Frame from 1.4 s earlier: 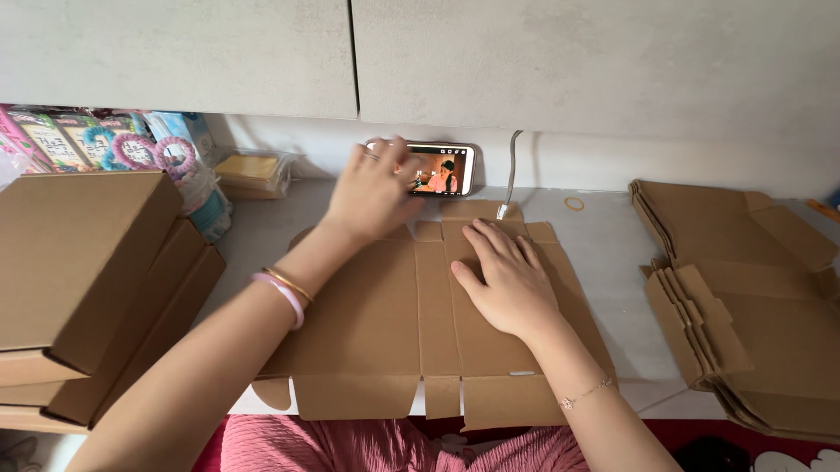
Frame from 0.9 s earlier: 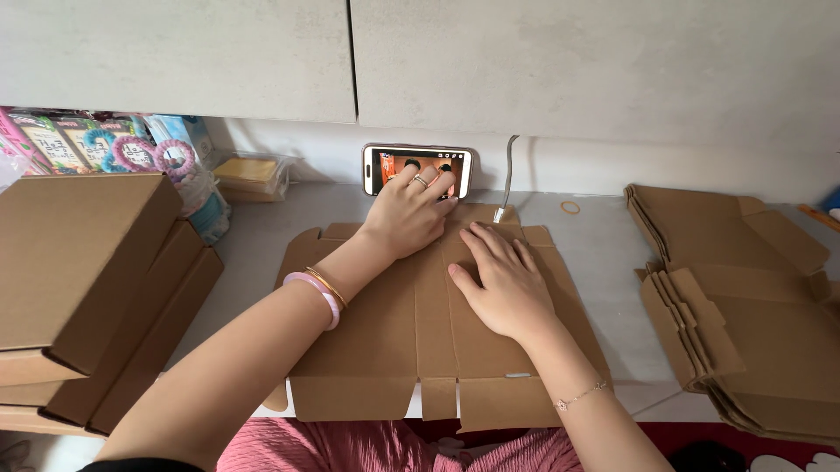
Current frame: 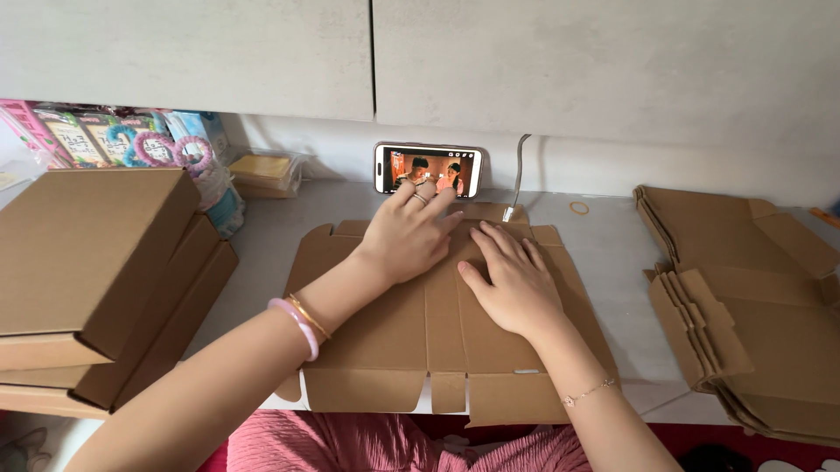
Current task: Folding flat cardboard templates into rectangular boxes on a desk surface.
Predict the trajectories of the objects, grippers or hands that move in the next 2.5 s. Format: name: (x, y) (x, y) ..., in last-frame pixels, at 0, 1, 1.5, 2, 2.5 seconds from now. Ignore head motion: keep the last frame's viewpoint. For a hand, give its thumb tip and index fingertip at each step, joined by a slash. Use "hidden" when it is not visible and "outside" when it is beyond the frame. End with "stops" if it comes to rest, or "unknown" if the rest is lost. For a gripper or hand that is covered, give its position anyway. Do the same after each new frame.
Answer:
left hand: (448, 237)/(457, 217) (460, 227)/(460, 206) (460, 226)/(460, 205) (461, 226)/(461, 204) (459, 238)/(457, 199)

